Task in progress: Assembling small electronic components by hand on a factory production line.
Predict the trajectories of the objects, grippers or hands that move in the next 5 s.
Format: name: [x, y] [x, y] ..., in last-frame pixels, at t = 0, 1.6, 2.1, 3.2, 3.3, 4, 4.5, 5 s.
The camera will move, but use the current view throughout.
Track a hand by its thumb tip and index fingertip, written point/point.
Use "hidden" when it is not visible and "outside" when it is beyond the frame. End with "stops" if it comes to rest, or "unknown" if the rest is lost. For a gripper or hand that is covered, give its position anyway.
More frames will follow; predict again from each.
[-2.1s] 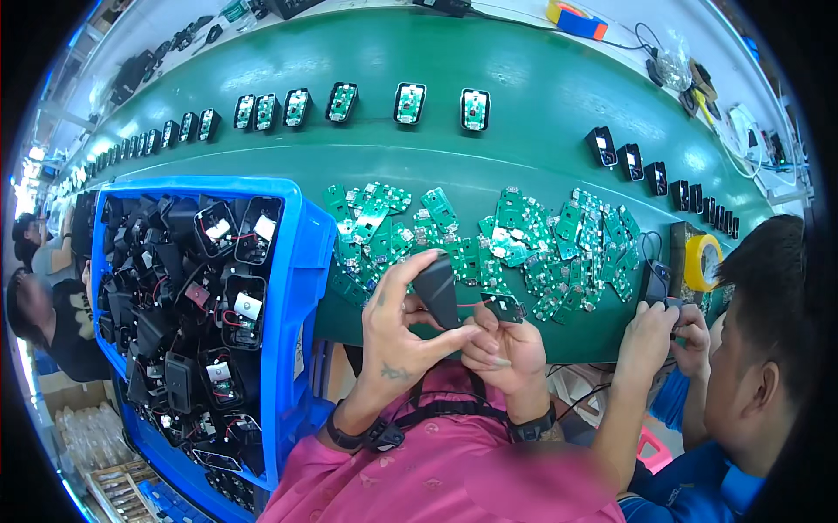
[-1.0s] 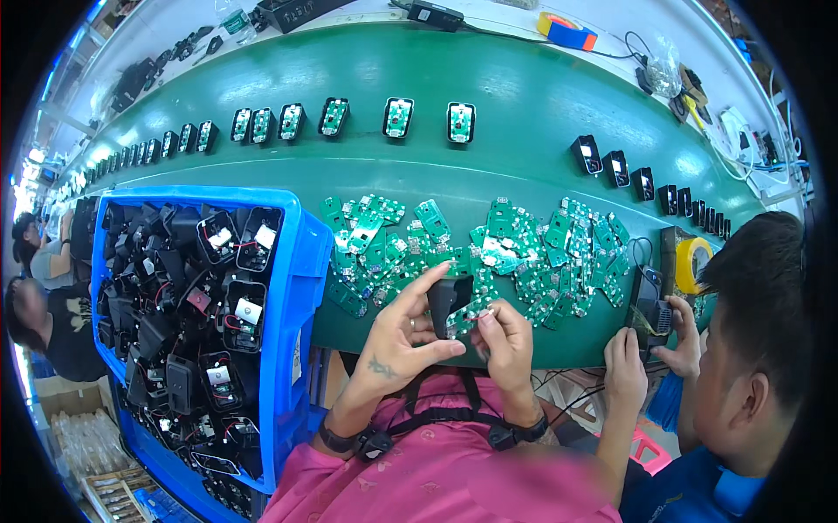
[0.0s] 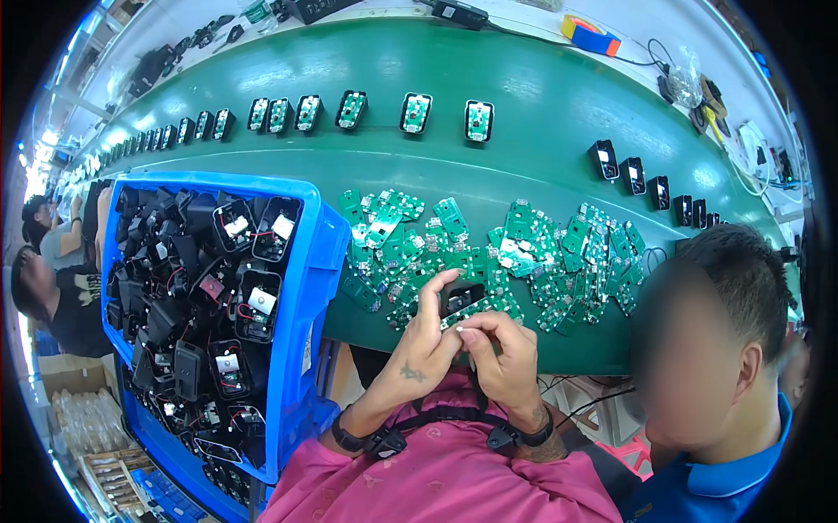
black plastic housing: [460, 299] [446, 295] [431, 317] [520, 383] [520, 388] [527, 336] [500, 350] [510, 341]
green circuit board: [465, 315] [450, 310] [436, 334] hidden hidden [522, 360] [513, 367] [515, 363]
left hand: [459, 323]/[449, 273] [446, 326]/[436, 271] [446, 356]/[429, 290] [512, 399]/[518, 358] [513, 404]/[520, 360] [533, 353]/[525, 318] [503, 368]/[493, 328] [516, 358]/[494, 309]
right hand: [466, 331]/[465, 327] [456, 333]/[457, 325] [454, 330]/[471, 333] [582, 351]/[575, 353] [583, 353]/[577, 354] [571, 364]/[565, 345] [533, 375]/[535, 371] [533, 372]/[534, 372]

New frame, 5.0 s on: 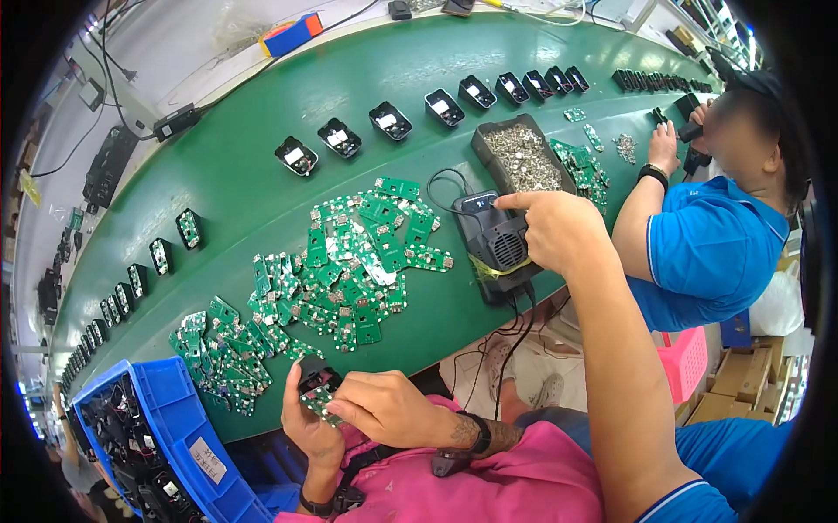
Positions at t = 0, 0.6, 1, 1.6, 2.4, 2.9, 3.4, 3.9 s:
black plastic housing: [317, 383] [318, 374] [313, 376] [326, 377] [307, 385] [300, 377] [225, 233] [213, 213]
green circuit board: [323, 403] [326, 393] [318, 400] [327, 378] [306, 385] [300, 377] [226, 233] [213, 212]
left hand: [330, 396]/[286, 365] [326, 385]/[292, 358] [329, 388]/[292, 363] [324, 397]/[298, 354] [302, 391]/[295, 363] [303, 382]/[291, 355] [223, 237]/[227, 219] [217, 210]/[213, 195]
right hand: [334, 407]/[344, 403] [334, 393]/[346, 395] [326, 403]/[335, 402] [329, 372]/[344, 376] [310, 381]/[287, 348] [297, 368]/[282, 343] [346, 338]/[343, 321] [371, 333]/[373, 328]

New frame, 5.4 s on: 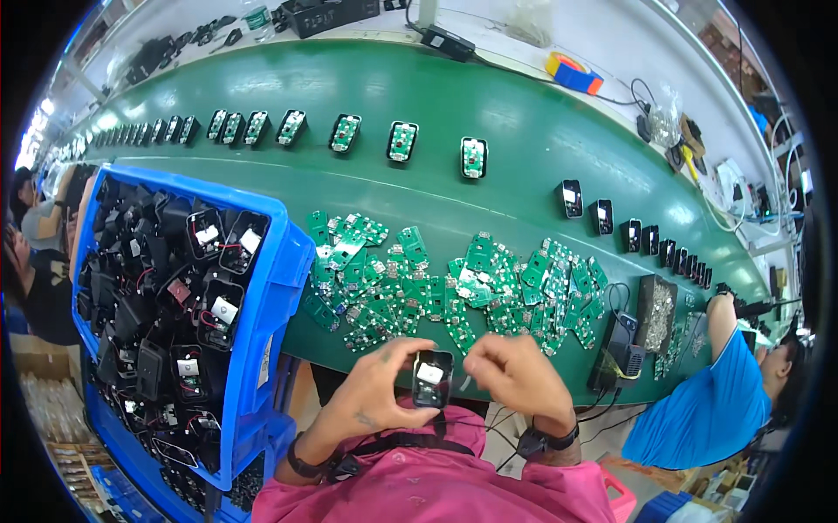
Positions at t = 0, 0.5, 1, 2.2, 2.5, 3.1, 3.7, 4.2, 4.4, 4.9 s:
black plastic housing: [431, 379] [408, 357] [411, 334] [439, 327] [437, 323] [436, 324] [436, 336] [445, 336] stops
green circuit board: hidden hidden [538, 269] [453, 338] [444, 334] [448, 338] [452, 351] [458, 349] [459, 351] [463, 344]
left hand: [433, 410]/[432, 348] [420, 387]/[413, 326] [441, 365]/[410, 301] [449, 362]/[442, 293] [433, 346]/[438, 294] [430, 356]/[426, 291] [432, 367]/[443, 302] [437, 368]/[448, 303] stops
right hand: [472, 361]/[476, 364] [484, 270]/[492, 248] [547, 263]/[537, 274] [479, 324]/[478, 323] [456, 357]/[456, 340] [460, 350]/[461, 347] [457, 366]/[459, 362] [463, 367]/[467, 367] [464, 368]/[467, 366] [462, 363]/[463, 360]

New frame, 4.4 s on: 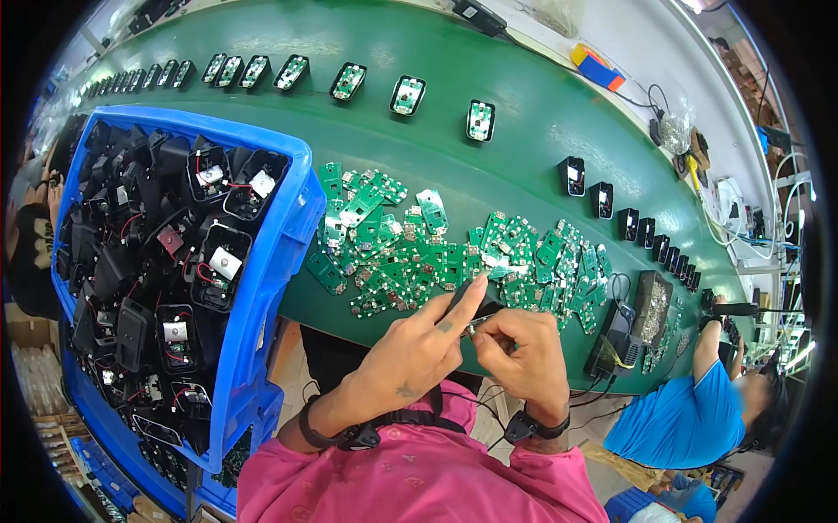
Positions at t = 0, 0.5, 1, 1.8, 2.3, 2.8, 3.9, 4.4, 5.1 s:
black plastic housing: [479, 303] [470, 305] [446, 290] [445, 282] [437, 274] [450, 283] [469, 308] [465, 317] [454, 300]
green circuit board: [478, 323] [480, 315] [447, 302] [458, 291] [446, 291] [454, 294] [469, 307] [465, 316] [454, 300]
left hand: [452, 343]/[478, 275] [450, 345]/[473, 275] [432, 313]/[442, 258] [440, 312]/[439, 261] [443, 299]/[418, 249] [445, 298]/[446, 259] [455, 307]/[456, 276] [450, 320]/[458, 289] [446, 305]/[453, 276]
right hand: [481, 340]/[484, 339] [478, 335]/[478, 333] [471, 308]/[479, 310] [486, 296]/[486, 293] [467, 303]/[474, 313] [475, 308]/[480, 311] [476, 308]/[482, 276] [476, 315]/[476, 274] [468, 296]/[464, 265]

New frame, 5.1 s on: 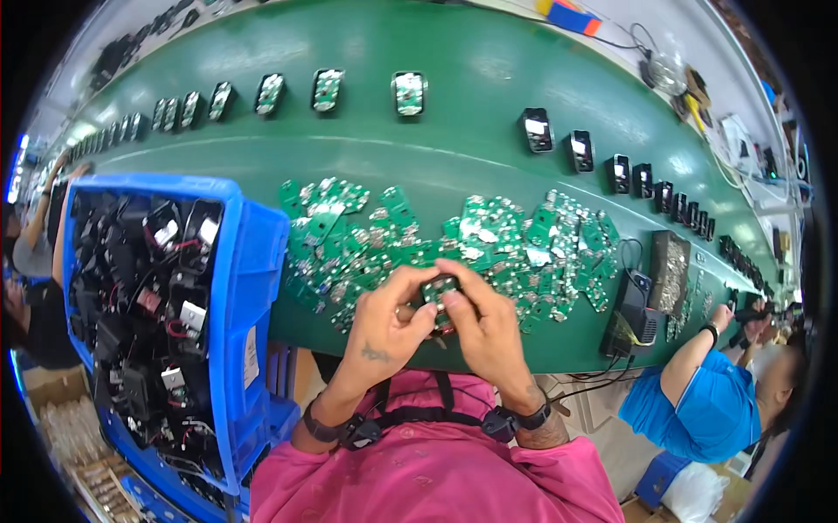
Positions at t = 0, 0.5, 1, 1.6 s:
left hand: [432, 307]/[435, 274] [415, 296]/[432, 291] [429, 315]/[428, 283] [419, 317]/[426, 263]
right hand: [453, 296]/[446, 262] [470, 300]/[448, 278] [453, 307]/[446, 269] [440, 331]/[442, 278]

